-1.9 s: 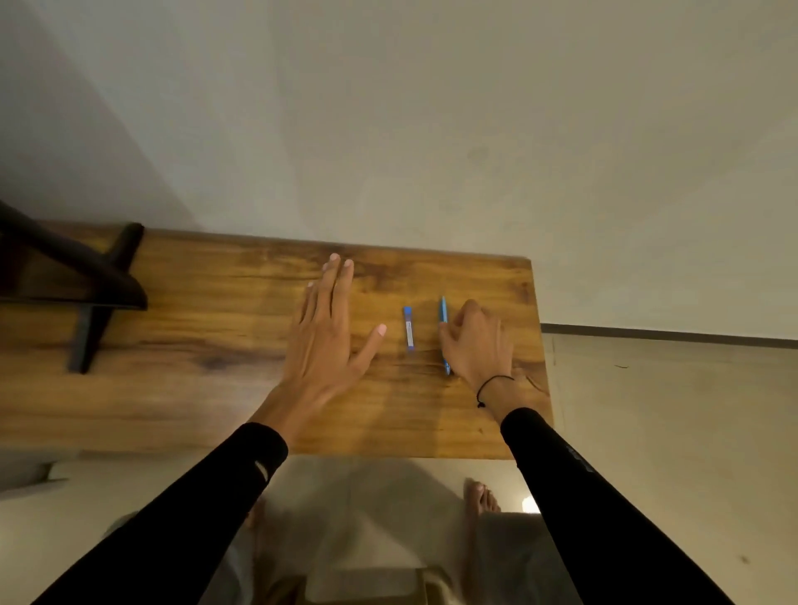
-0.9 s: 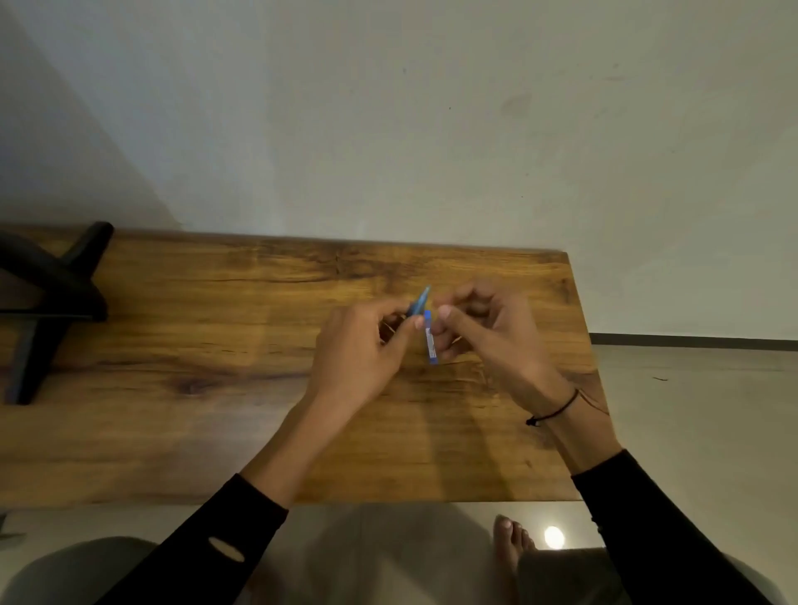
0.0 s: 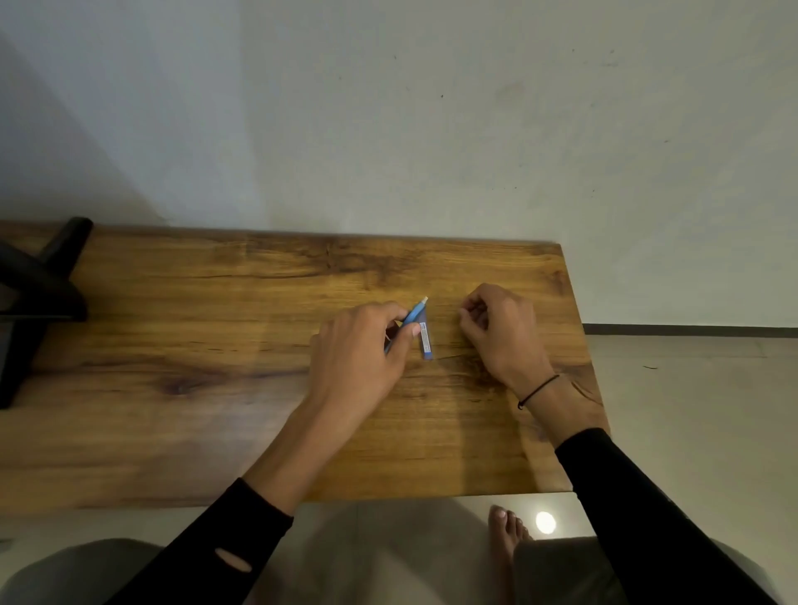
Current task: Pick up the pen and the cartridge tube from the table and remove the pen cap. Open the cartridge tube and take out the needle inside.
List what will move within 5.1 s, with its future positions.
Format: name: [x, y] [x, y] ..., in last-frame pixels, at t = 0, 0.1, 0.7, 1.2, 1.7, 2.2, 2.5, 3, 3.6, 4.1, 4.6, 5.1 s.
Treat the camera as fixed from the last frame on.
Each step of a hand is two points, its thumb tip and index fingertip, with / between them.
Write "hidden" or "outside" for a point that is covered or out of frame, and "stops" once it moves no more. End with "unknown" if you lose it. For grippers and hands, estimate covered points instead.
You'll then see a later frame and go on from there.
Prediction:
blue mechanical pencil: [399, 329] [398, 331] [410, 337] [386, 339] [368, 338] [357, 351] stops
translucent lead tube with white label: [425, 337] [425, 337] [425, 337] [425, 337] [425, 337] [419, 335] [403, 308] [405, 344] [405, 350] [403, 326] [395, 278] [395, 284]
small blue tube cap: [419, 308] [419, 308] [419, 308] [419, 308] [419, 308] [409, 315] [400, 288] [416, 314] [422, 302] [422, 313] [422, 324] [422, 335]
tiny white eraser plug: [425, 299] [424, 299] [438, 307] [456, 322] [473, 336] hidden hidden hidden hidden hidden hidden hidden
left hand: [416, 316]/[412, 320] [416, 317]/[410, 319] [429, 321]/[425, 318] [401, 330]/[382, 350] [390, 322]/[364, 317] [377, 296]/[371, 297] [409, 305]/[416, 312] [415, 334]/[419, 335] [418, 339]/[414, 350] [411, 319]/[405, 319] [396, 278]/[393, 276] [251, 248]/[376, 225]
right hand: [462, 313]/[462, 311] [463, 316]/[464, 312] [444, 310]/[443, 310] [468, 332]/[486, 342] [486, 288]/[500, 309] [417, 338]/[432, 342] [397, 318]/[413, 328] [421, 305]/[423, 308] [424, 296]/[426, 302] [427, 329]/[426, 333] [415, 295]/[416, 285] [427, 271]/[419, 270]

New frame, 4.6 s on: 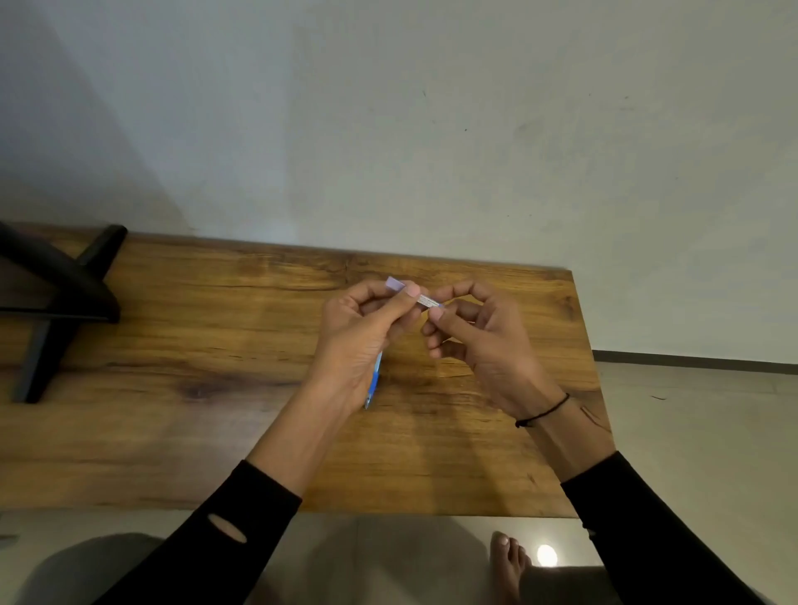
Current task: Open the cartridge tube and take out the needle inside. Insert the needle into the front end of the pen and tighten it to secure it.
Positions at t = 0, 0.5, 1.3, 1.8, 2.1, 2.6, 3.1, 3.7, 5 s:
blue mechanical pencil: [377, 367] [377, 367] [377, 367] [377, 367] [377, 367] [377, 367] hidden hidden [429, 309]
translucent lead tube with white label: [414, 296] [415, 301] [399, 313] [360, 330] [408, 313] [416, 364] [416, 373] stops
thin needle-like pencil lead: hidden hidden hidden [322, 314] [321, 315] [341, 322] [367, 329] hidden [475, 241]
left hand: [415, 295]/[413, 293] [283, 261]/[399, 244] [245, 257]/[363, 227] [203, 258]/[321, 217] [204, 257]/[322, 218] [226, 255]/[346, 223] [264, 247]/[384, 224] [266, 255]/[372, 215] [434, 305]/[434, 296]
right hand: [433, 313]/[434, 303] [447, 291]/[439, 289] [431, 298]/[432, 302] [387, 330]/[393, 325] [441, 313]/[440, 314] [424, 378]/[436, 377] [399, 322]/[402, 325] [385, 348]/[388, 356] [467, 282]/[468, 281]

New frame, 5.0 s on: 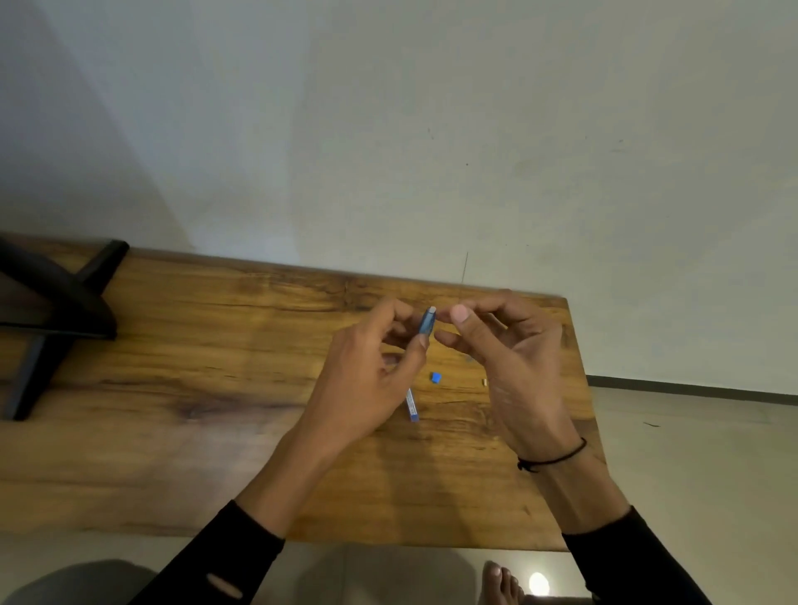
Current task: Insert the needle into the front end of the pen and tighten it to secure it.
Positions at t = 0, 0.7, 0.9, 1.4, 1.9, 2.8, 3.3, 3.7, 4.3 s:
blue mechanical pencil: [418, 341] [363, 330] [367, 335] [381, 339] [422, 324] [437, 344] [432, 334] [418, 331] [421, 329]
left hand: [424, 335]/[424, 326] [418, 317]/[414, 318] [424, 321]/[421, 322] [441, 322]/[440, 317] [409, 309]/[452, 334] [418, 323]/[458, 340] [415, 321]/[455, 363] [402, 309]/[448, 347] [403, 309]/[449, 350]
right hand: [456, 314]/[458, 312] [443, 343]/[448, 347] [454, 323]/[459, 328] [461, 309]/[465, 310] [467, 297]/[468, 296] [450, 306]/[460, 310] [494, 289]/[484, 291] [484, 385]/[468, 371] [492, 375]/[487, 370]

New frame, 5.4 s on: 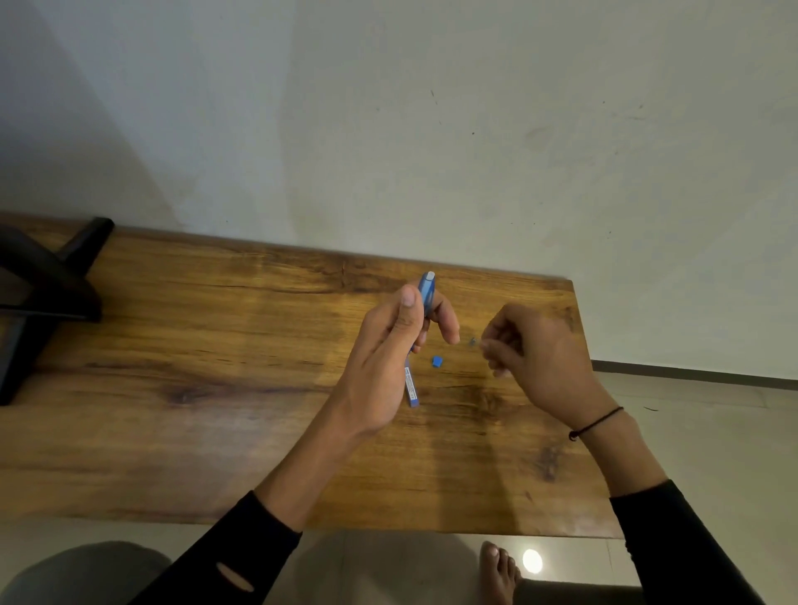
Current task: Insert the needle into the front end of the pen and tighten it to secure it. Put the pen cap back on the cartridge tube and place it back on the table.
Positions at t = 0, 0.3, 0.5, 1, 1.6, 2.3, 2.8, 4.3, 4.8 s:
blue mechanical pencil: [424, 303] [426, 302] [433, 303] [445, 312] [445, 312] [436, 305] [448, 313] [739, 110] outside
small clear pencil cap: [473, 342] [473, 342] [473, 342] [473, 342] [473, 342] [473, 310] [473, 287] outside hidden
tiny white eraser plug: hidden [485, 285] [475, 278] [457, 294] [461, 291] [450, 282] [463, 293] hidden hidden
left hand: [407, 279]/[462, 313] [410, 281]/[452, 325] [417, 287]/[456, 334] [421, 298]/[461, 329] [428, 300]/[454, 344] [417, 298]/[444, 338] [432, 303]/[458, 343] [411, 195]/[477, 232] [393, 172]/[475, 219]
right hand: [488, 338]/[491, 342] [489, 285]/[491, 270] [485, 277]/[480, 262] [475, 285]/[463, 282] [483, 284]/[474, 254] [474, 302]/[474, 299] [476, 294]/[481, 263] outside/[770, 33] unknown

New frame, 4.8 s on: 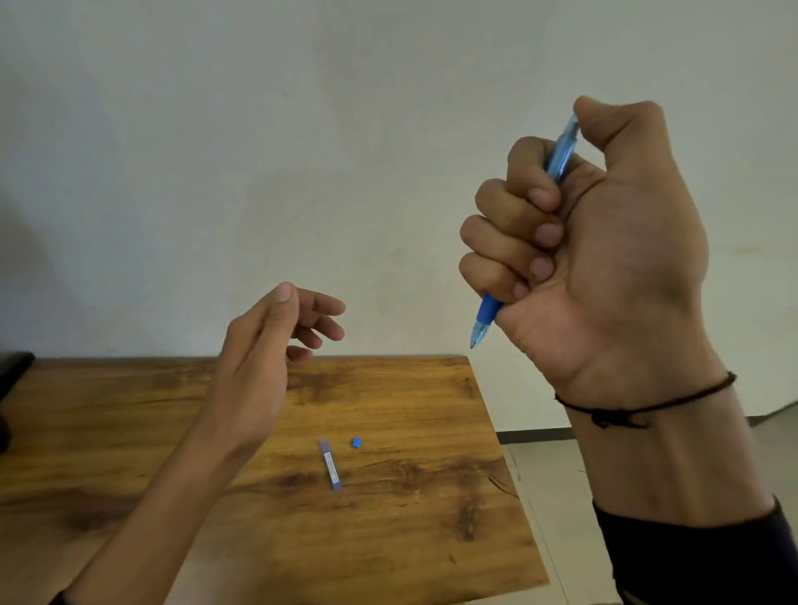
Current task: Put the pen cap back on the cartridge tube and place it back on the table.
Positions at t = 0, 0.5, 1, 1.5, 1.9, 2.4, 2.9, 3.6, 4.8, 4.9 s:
blue mechanical pencil: [525, 230] [522, 232] [511, 239] [506, 242] [507, 242] [517, 238] [510, 243] [511, 245] [412, 435] [411, 437]
small clear pencil cap: [574, 121] [562, 134] [547, 146] [539, 150] [540, 150] [559, 152] [551, 157] [551, 160] [402, 395] [401, 397]
left hand: [275, 287]/[338, 311] [290, 293]/[345, 318] [295, 296]/[350, 319] [300, 296]/[354, 319] [303, 296]/[357, 319] [308, 298]/[358, 320] [308, 300]/[359, 322] [313, 304]/[362, 325] [323, 349]/[348, 358] [321, 351]/[346, 363]
right hand: [572, 113]/[569, 209] [568, 117]/[560, 208] [553, 124]/[551, 211] [545, 131]/[543, 215] [543, 138]/[545, 218] [564, 133]/[558, 214] [554, 140]/[550, 220] [554, 148]/[548, 221] [395, 398]/[409, 397] [392, 404]/[410, 395]

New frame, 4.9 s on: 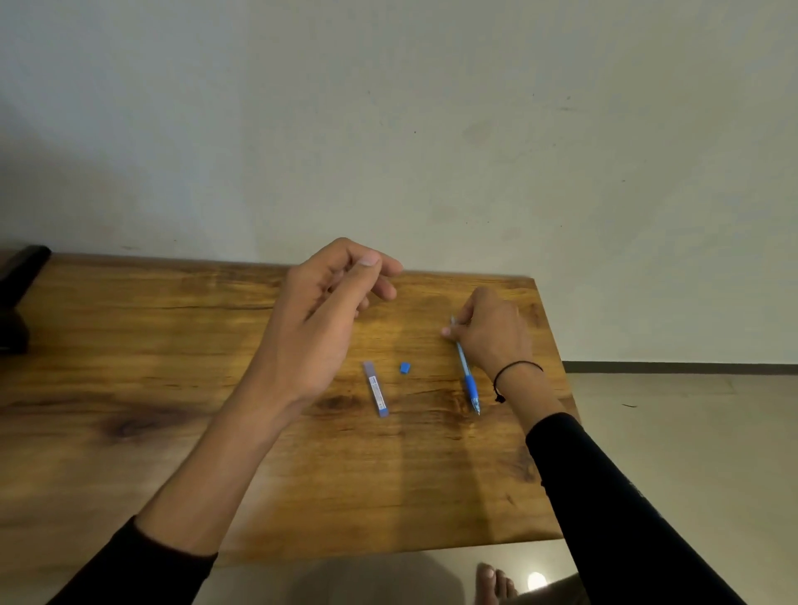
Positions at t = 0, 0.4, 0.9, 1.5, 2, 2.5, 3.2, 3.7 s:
blue mechanical pencil: [465, 367] [467, 374] [470, 384] [475, 398] stops
translucent lead tube with white label: [375, 388] [377, 386] [368, 377] [380, 359] [379, 368] [373, 325] [396, 370] [400, 355]
small blue tube cap: [404, 368] [405, 370] [399, 355] [390, 336] [395, 344] [372, 291] [390, 344] [395, 328]
small clear pencil cap: [453, 321] hidden hidden hidden hidden hidden hidden [464, 305]
left hand: [368, 258]/[400, 275] [397, 367]/[351, 391] [374, 379]/[355, 389] [379, 373]/[371, 372] [379, 374]/[375, 371] [370, 328]/[386, 323] [371, 350]/[369, 344] [289, 331]/[288, 333]
right hand: [442, 328]/[463, 319] [412, 356]/[410, 349] [413, 353]/[411, 345] [394, 341]/[397, 337] [401, 346]/[403, 344] [360, 370]/[369, 278] [394, 402]/[384, 328] [488, 335]/[467, 284]

